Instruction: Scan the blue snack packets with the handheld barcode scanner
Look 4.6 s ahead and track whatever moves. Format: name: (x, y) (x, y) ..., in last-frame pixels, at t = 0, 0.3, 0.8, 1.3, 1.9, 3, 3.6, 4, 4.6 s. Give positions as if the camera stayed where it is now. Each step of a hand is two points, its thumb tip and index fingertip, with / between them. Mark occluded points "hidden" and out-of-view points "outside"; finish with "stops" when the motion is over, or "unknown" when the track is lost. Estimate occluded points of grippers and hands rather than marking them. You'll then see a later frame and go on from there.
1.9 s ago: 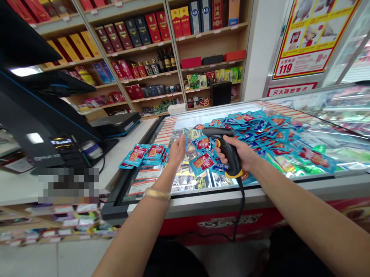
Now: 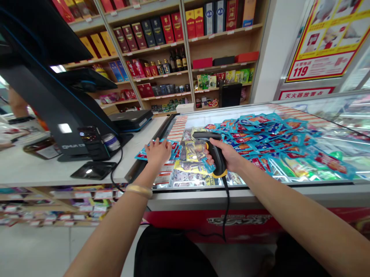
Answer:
black and yellow barcode scanner: (214, 151) (235, 145) (244, 148) (240, 153) (236, 159) (204, 151) (252, 137) (249, 139) (245, 145)
blue and red snack packet: (155, 148) (162, 146) (162, 146) (162, 146) (162, 146) hidden hidden hidden hidden
blue and red snack packet: (207, 164) (207, 164) (206, 152) (203, 143) (199, 141) (148, 148) (152, 148) stops
blue and red snack packet: (217, 143) (217, 143) (217, 143) (217, 143) hidden hidden (215, 141) (213, 139) (210, 129)
left hand: (169, 144)/(168, 141) (195, 149)/(193, 138) (213, 155)/(209, 145) (193, 137)/(203, 139) (189, 136)/(198, 137) (159, 144)/(152, 139) (220, 145)/(211, 135) (216, 142)/(210, 134) (203, 130)/(212, 131)
right hand: (207, 139)/(206, 148) (228, 134)/(226, 141) (238, 136)/(235, 144) (232, 142)/(230, 149) (225, 147)/(225, 157) (197, 139)/(196, 147) (247, 124)/(242, 131) (245, 126)/(240, 133) (237, 134)/(235, 141)

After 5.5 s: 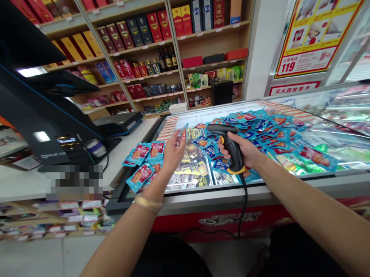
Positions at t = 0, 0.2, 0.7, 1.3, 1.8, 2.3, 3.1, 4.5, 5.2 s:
black and yellow barcode scanner: (231, 145) (222, 151) (202, 157) (229, 135) (229, 136) (231, 138) (229, 140) (214, 136) (246, 131)
blue and red snack packet: (181, 136) (154, 152) (152, 156) (153, 154) (153, 154) (153, 154) (153, 154) hidden hidden
blue and navy snack packet: (202, 142) (202, 142) (202, 142) (202, 142) (202, 143) (191, 139) (199, 132) (145, 149) (145, 149)
left hand: (184, 139)/(181, 131) (161, 155)/(155, 143) (163, 158)/(157, 148) (192, 152)/(190, 135) (197, 151)/(202, 139) (192, 143)/(195, 140) (201, 134)/(201, 137) (176, 143)/(175, 133) (207, 157)/(205, 143)
right hand: (224, 133)/(221, 141) (214, 140)/(212, 148) (194, 146)/(195, 155) (223, 123)/(220, 130) (225, 124)/(222, 132) (225, 126)/(223, 134) (223, 129)/(222, 139) (208, 124)/(206, 132) (239, 118)/(236, 125)

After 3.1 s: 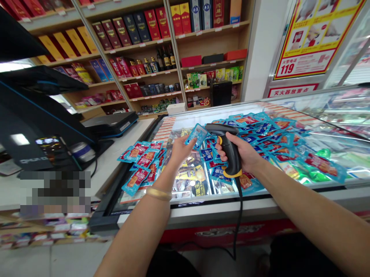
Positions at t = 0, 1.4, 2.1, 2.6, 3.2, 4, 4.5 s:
black and yellow barcode scanner: (230, 146) (213, 141) (247, 136) (245, 139) (241, 141) (197, 153) (216, 144)
blue and navy snack packet: (197, 136) (138, 154) (138, 154) (138, 154) (138, 154) hidden hidden
blue and navy snack packet: (208, 155) hidden (204, 154) (189, 127) (203, 133) (141, 152) (143, 151)
left hand: (199, 138)/(199, 141) (172, 147)/(171, 136) (206, 162)/(203, 147) (182, 130)/(188, 134) (195, 135)/(199, 138) (152, 151)/(148, 144) (168, 146)/(162, 136)
right hand: (223, 133)/(222, 145) (207, 128)/(205, 137) (241, 122)/(237, 130) (237, 125)/(233, 133) (233, 127)/(232, 137) (186, 140)/(186, 150) (208, 130)/(206, 139)

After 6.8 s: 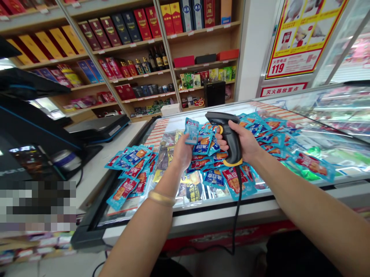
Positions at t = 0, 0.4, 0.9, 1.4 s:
black and yellow barcode scanner: (230, 135) (226, 146) (225, 145) (193, 156)
blue and red snack packet: (192, 131) (184, 131) (184, 130) (131, 161)
left hand: (189, 134)/(196, 131) (179, 130)/(185, 129) (179, 130)/(185, 127) (144, 163)/(137, 148)
right hand: (226, 121)/(221, 129) (215, 133)/(213, 142) (215, 132)/(214, 142) (181, 142)/(181, 153)

